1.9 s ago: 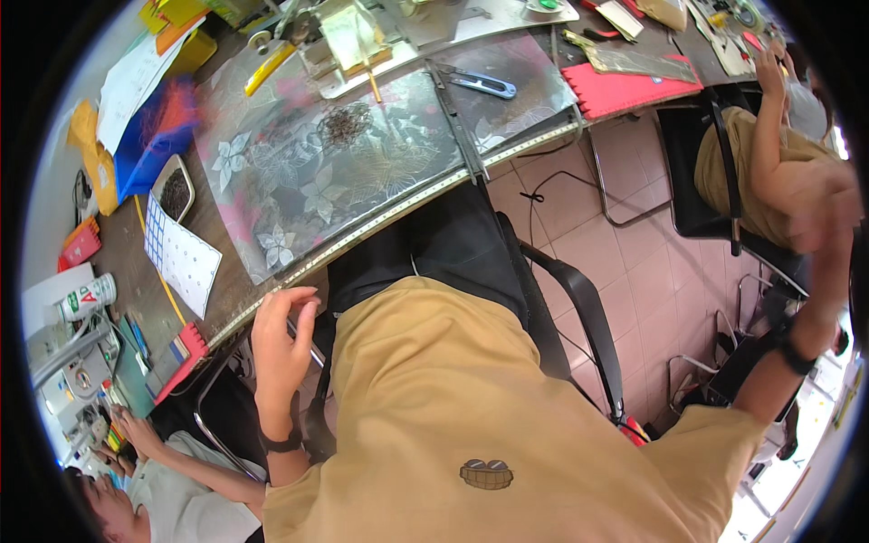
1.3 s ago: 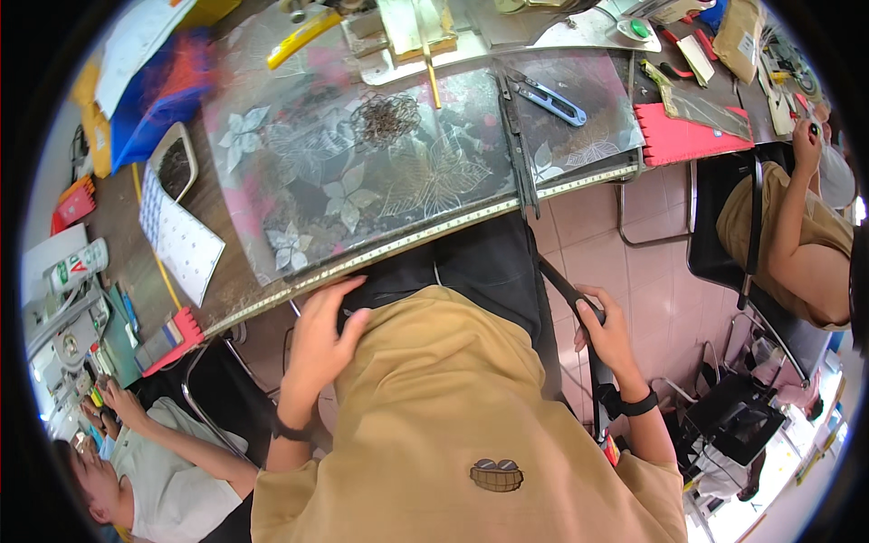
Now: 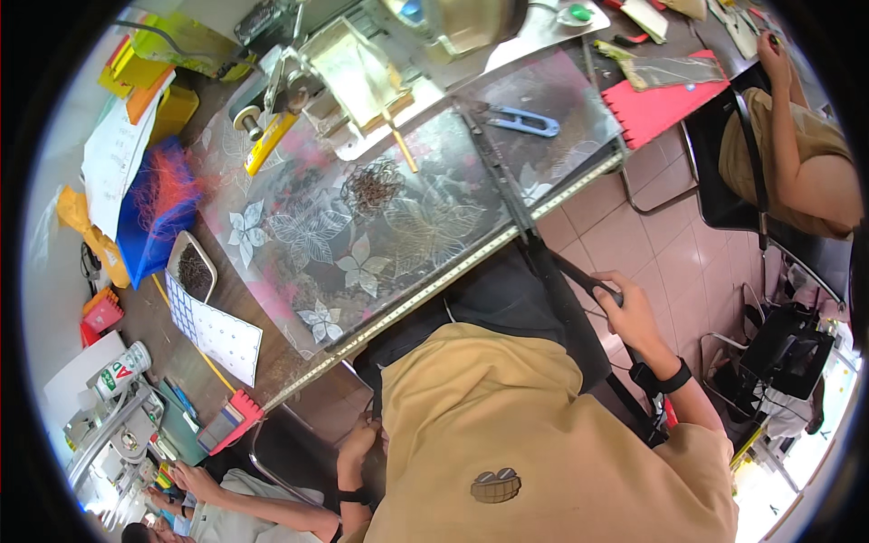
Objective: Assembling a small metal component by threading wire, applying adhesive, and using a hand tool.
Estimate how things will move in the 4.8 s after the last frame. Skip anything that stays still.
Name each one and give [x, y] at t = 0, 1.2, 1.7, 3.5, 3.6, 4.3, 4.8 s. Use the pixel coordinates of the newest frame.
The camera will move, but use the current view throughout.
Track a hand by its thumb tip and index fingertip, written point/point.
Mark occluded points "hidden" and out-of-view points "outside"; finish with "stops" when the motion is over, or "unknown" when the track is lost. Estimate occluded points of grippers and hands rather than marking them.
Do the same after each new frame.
left hand: [377, 421]/[373, 411] [324, 383]/[323, 373] [331, 304]/[332, 293] [395, 240]/[384, 240] [392, 239]/[380, 238] [355, 241]/[343, 240] [360, 244]/[346, 241]
right hand: [598, 291]/[596, 282] [660, 192]/[648, 194] [505, 255]/[495, 247] [468, 250]/[418, 229] [467, 250]/[417, 228] [447, 243]/[436, 234] [411, 223]/[420, 227]

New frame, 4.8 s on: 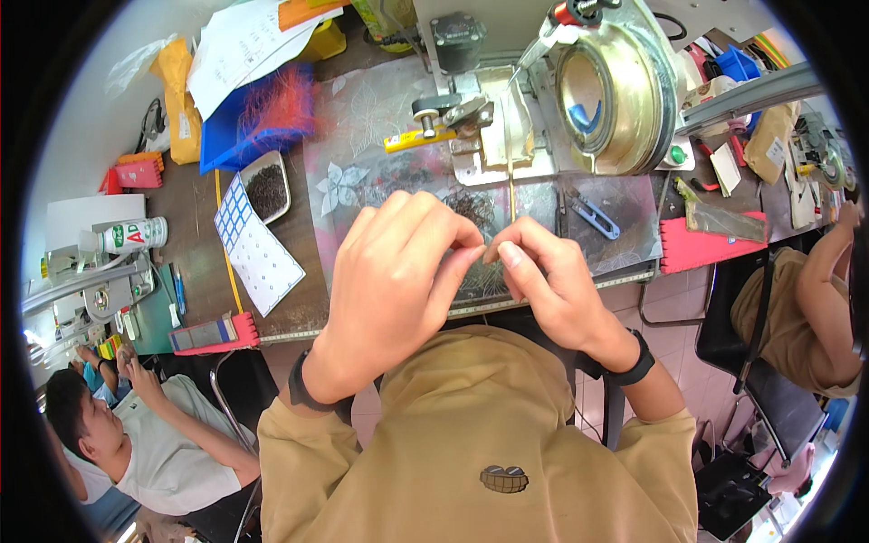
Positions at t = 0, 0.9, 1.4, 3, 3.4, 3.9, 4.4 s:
yellow utility knife: [418, 137] hidden hidden hidden [445, 142] [446, 130] [449, 135]
left hand: [459, 252]/[456, 245] [496, 121]/[484, 108] [489, 107]/[494, 115] [390, 87]/[436, 88] [412, 87]/[464, 90] [389, 76]/[438, 56] [443, 360]/[450, 337]
right hand: [499, 254]/[500, 259] [495, 239]/[508, 255] [500, 241]/[513, 254] [497, 122]/[505, 143] [491, 121]/[500, 139] [493, 122]/[489, 141] [626, 341]/[629, 338]

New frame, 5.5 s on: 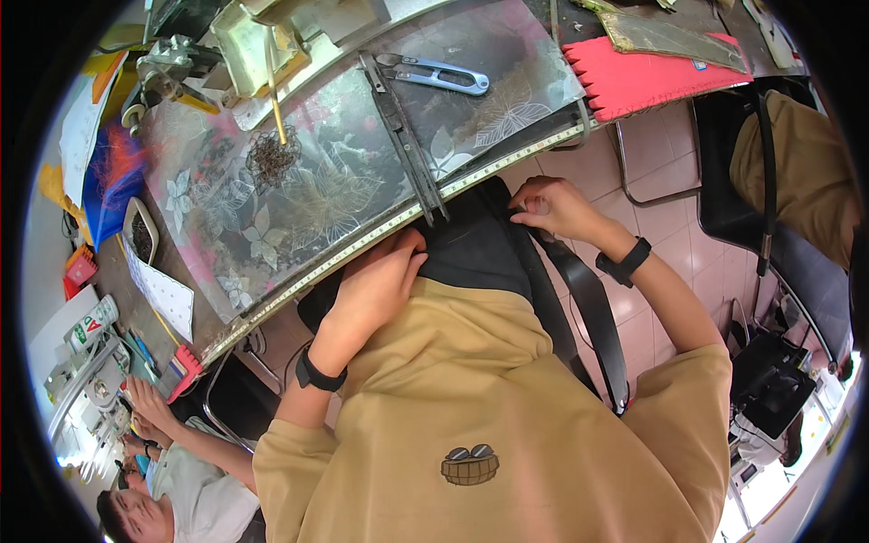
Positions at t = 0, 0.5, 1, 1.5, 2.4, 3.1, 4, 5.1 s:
thin metal wire: hidden [469, 232] [486, 255] [479, 253] [469, 271] [446, 269] [462, 254] [516, 250]
left hand: [420, 257]/[415, 248] [419, 258]/[415, 251] [399, 264]/[399, 270] [376, 269]/[377, 281] [371, 287]/[364, 288] [354, 273]/[357, 271] [351, 279]/[356, 275] [344, 279]/[349, 274]
right hand: [518, 220]/[516, 204] [510, 219]/[512, 208] [580, 240]/[584, 238] [594, 222]/[595, 221] [525, 235]/[522, 219] [515, 228]/[518, 218] [567, 248]/[572, 245] [789, 238]/[784, 241]

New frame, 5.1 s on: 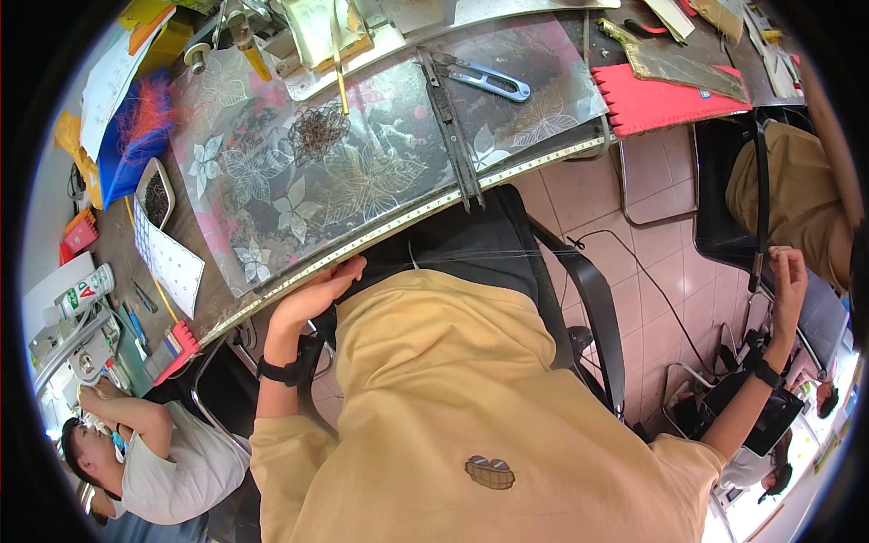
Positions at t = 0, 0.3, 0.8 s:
right hand: [779, 255]/[775, 257] [826, 280]/[822, 272] unknown

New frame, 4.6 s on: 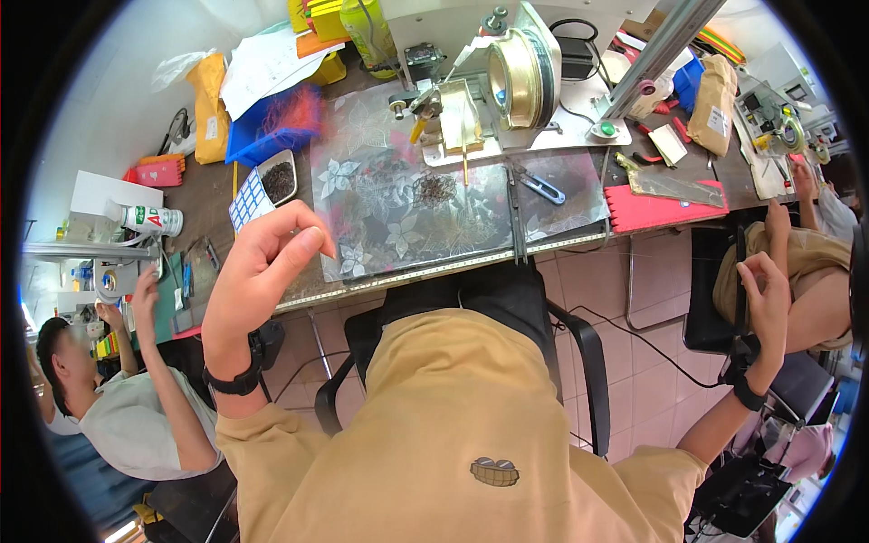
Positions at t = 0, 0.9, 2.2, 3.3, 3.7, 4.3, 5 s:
thin metal wire: [536, 261] [535, 209] hidden hidden [442, 107] [447, 118] [458, 110]
left hand: [317, 236]/[325, 255] [504, 199]/[490, 220] [444, 85]/[460, 60] [400, 115]/[407, 101] [361, 141]/[376, 127] [383, 144]/[389, 138] [375, 151]/[376, 150]
right hand: [745, 265]/[749, 269] [604, 207]/[581, 139] [534, 100]/[520, 94] [571, 104]/[588, 121] [591, 103]/[615, 119] [589, 109]/[584, 104] [680, 100]/[689, 128]

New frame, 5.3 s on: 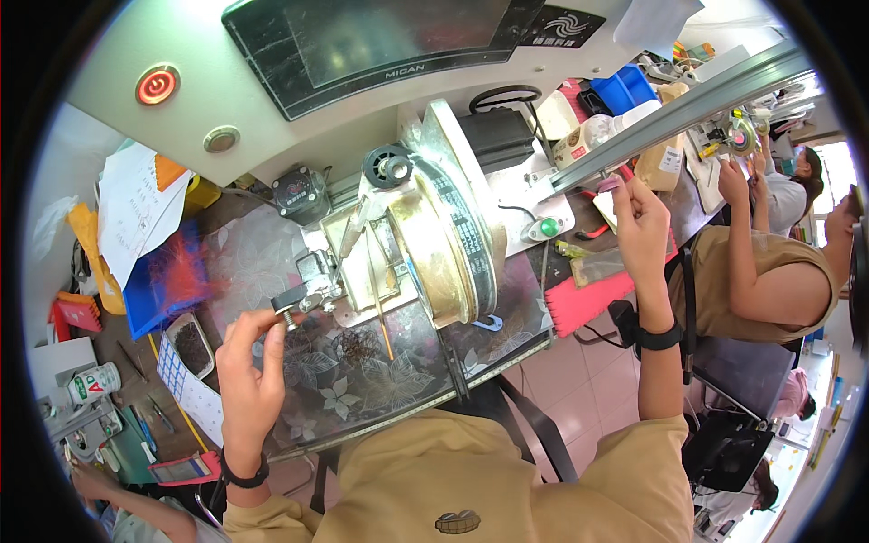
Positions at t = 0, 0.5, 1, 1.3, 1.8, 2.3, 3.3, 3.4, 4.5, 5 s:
thin metal wire: [360, 269] [356, 273] [351, 278] [341, 283] stops
long wooden cotton swab: [380, 314] [380, 314] [380, 314] [380, 314] [380, 314] [380, 314] [380, 314] [380, 314] [373, 300] [418, 354]
left hand: [276, 328]/[281, 322] [250, 309]/[256, 294] [299, 288]/[319, 266] [298, 288]/[299, 276] [381, 409]/[395, 395] [339, 392]/[355, 374] [308, 278]/[313, 265] [302, 282]/[306, 269] [369, 385]/[374, 382] [349, 376]/[360, 370]
right hand: [615, 180]/[625, 208] [595, 208]/[590, 222] [511, 340]/[544, 334] [466, 379]/[491, 365] [400, 335]/[392, 353] [375, 315]/[385, 338] [354, 263]/[352, 252] [356, 266]/[353, 253] [390, 349]/[371, 328] [440, 450]/[444, 435]

